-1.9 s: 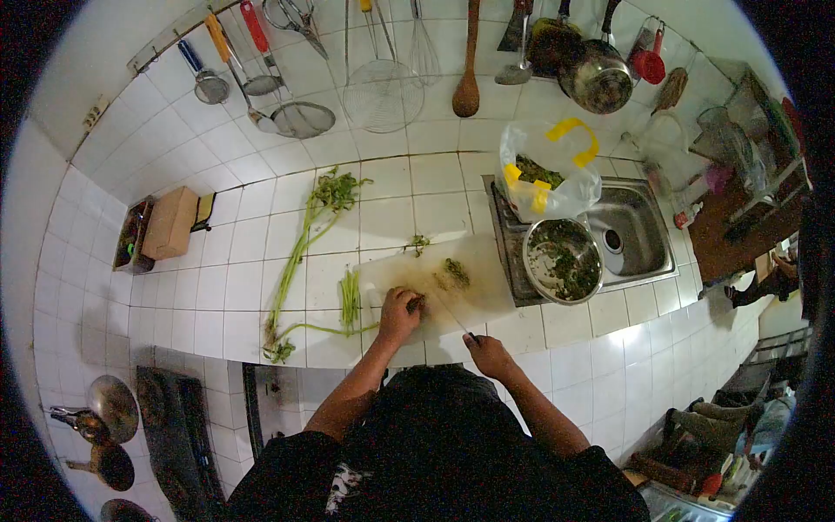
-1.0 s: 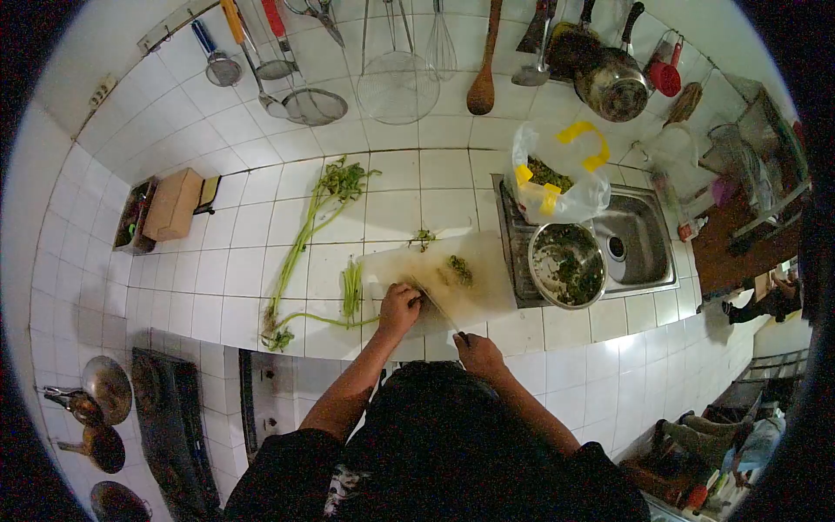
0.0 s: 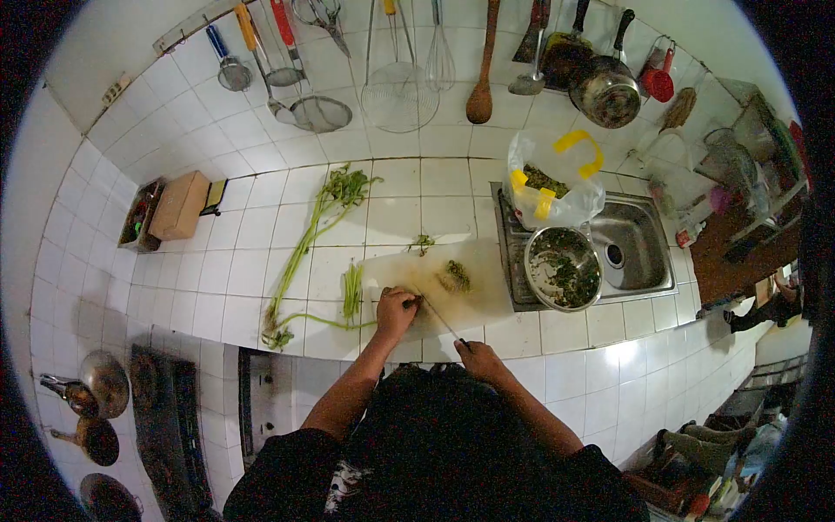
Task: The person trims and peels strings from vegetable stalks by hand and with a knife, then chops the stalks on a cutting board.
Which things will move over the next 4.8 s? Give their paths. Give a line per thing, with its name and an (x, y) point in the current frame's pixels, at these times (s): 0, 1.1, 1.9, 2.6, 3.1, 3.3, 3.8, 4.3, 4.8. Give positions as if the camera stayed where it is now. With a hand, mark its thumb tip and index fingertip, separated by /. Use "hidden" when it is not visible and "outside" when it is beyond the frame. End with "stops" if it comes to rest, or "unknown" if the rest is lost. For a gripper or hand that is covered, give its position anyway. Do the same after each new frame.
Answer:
black-handled chef's knife: (441, 320) (438, 320) (434, 316) (454, 305) (463, 308) (477, 308) (468, 297) (462, 280) (466, 328)
single thin celery stalk: (326, 321) (328, 321) (328, 322) (329, 322) (333, 322) (335, 324) (337, 332) (357, 303) (349, 313)
left hand: (413, 305)/(412, 298) (415, 303)/(412, 300) (412, 304)/(410, 298) (418, 304)/(414, 299) (421, 303)/(416, 300) (419, 295)/(414, 293) (319, 250)/(309, 245) (438, 283)/(436, 275) (434, 309)/(433, 300)
right hand: (455, 341)/(465, 355) (456, 342)/(464, 356) (452, 338)/(461, 349) (466, 323)/(471, 339) (473, 326)/(478, 337) (487, 328)/(490, 343) (490, 328)/(489, 342) (488, 322)/(487, 338) (484, 347)/(486, 359)

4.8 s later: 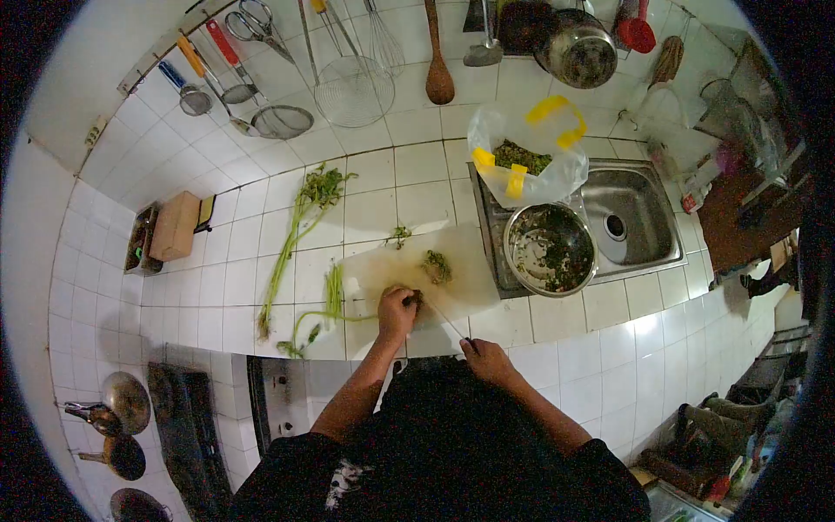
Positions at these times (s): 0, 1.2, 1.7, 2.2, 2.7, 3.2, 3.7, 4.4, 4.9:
black-handled chef's knife: (445, 321) (443, 318) (434, 315) (441, 326) (430, 316) (441, 313) (429, 321) (365, 230) (401, 135)
single thin celery stalk: (327, 315) (327, 324) (326, 324) (323, 326) (323, 325) (320, 328) (309, 319) (261, 303) (376, 214)
left hand: (413, 303)/(411, 294) (412, 302)/(409, 295) (410, 301)/(408, 295) (410, 306)/(406, 297) (408, 305)/(405, 299) (409, 301)/(404, 298) (384, 296)/(381, 292) (242, 272)/(243, 256) (349, 262)/(333, 229)
right hand: (463, 341)/(470, 352) (457, 338)/(464, 352) (449, 330)/(461, 346) (453, 341)/(463, 353) (446, 335)/(458, 347) (457, 335)/(468, 347) (446, 344)/(455, 353) (380, 317)/(388, 307) (374, 246)/(369, 247)

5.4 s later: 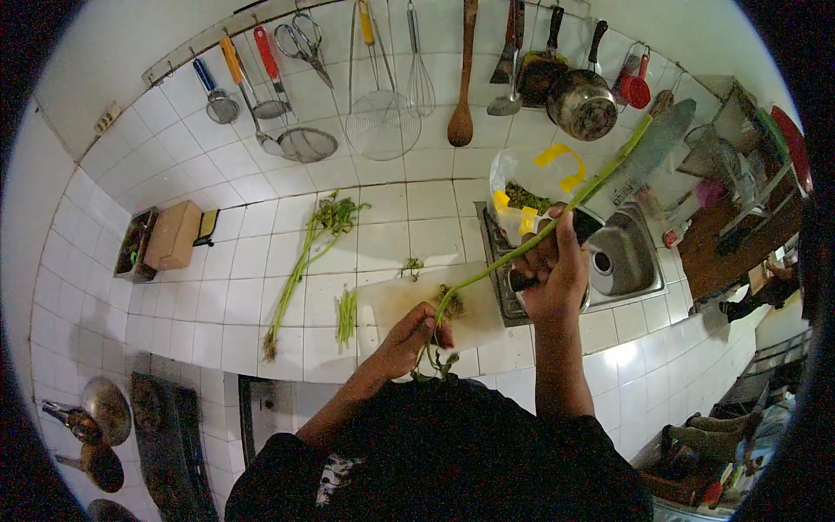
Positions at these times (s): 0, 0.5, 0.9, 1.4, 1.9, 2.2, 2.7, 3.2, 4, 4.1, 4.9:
black-handled chef's knife: (631, 172) (665, 198) (695, 224) (718, 275) (580, 233) (464, 231) (454, 245) (478, 254) (550, 233) (551, 234) (504, 232)
single thin celery stalk: (522, 249) (428, 223) (482, 265) (674, 234) (627, 168) (514, 237) (468, 254) (481, 254) (516, 161) (528, 169) (486, 234)
leafy celery sprig: hidden hidden hidden (457, 403) (441, 288) (436, 321) (429, 347) (488, 392) (525, 371) (526, 371) (402, 266)
left hand: (435, 322)/(440, 326) (457, 357)/(451, 364) (462, 374)/(458, 378) (413, 394)/(418, 395) (426, 298)/(416, 308) (441, 311)/(433, 318) (411, 317)/(414, 335) (409, 310)/(423, 321) (416, 256)/(412, 246) (416, 257)/(411, 244) (465, 327)/(463, 307)
right hand: (565, 215)/(552, 215) (623, 221)/(607, 219) (661, 221)/(648, 223) (699, 245)/(694, 238) (552, 282)/(548, 278) (471, 299)/(464, 283) (454, 322)/(456, 325) (482, 338)/(483, 339) (522, 302)/(524, 305) (524, 306)/(528, 305) (473, 290)/(474, 288)

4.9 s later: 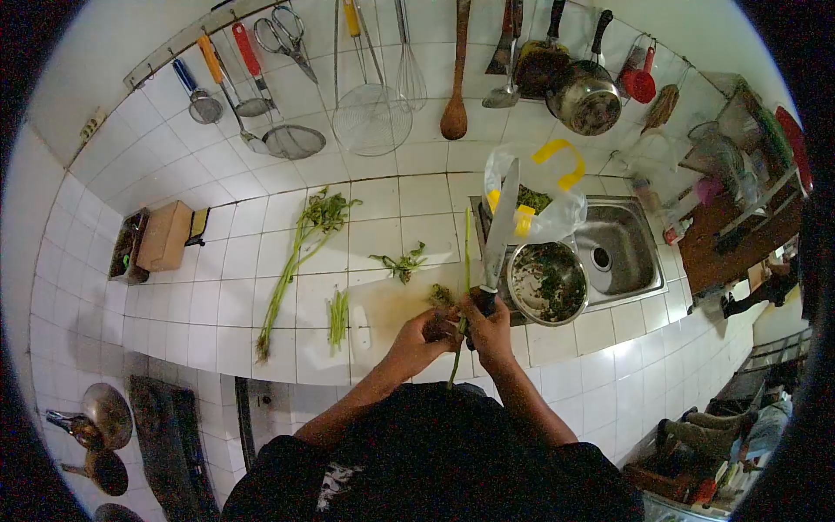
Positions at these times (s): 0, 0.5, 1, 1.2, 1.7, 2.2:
black-handled chef's knife: (498, 238) (479, 255) (472, 260) (452, 263) (409, 271) (380, 276)
single thin celery stalk: (466, 294) (427, 281) (340, 340) stops
left hand: (456, 337)/(454, 315) (427, 338)/(426, 333) (382, 318)/(387, 320) (388, 325)/(391, 326) (391, 342)/(393, 339) (323, 308)/(326, 308)
right hand: (465, 299)/(466, 297) (460, 313)/(460, 311) (469, 311)/(481, 310) (443, 318)/(448, 311) (403, 327)/(408, 330) (387, 332)/(393, 331)

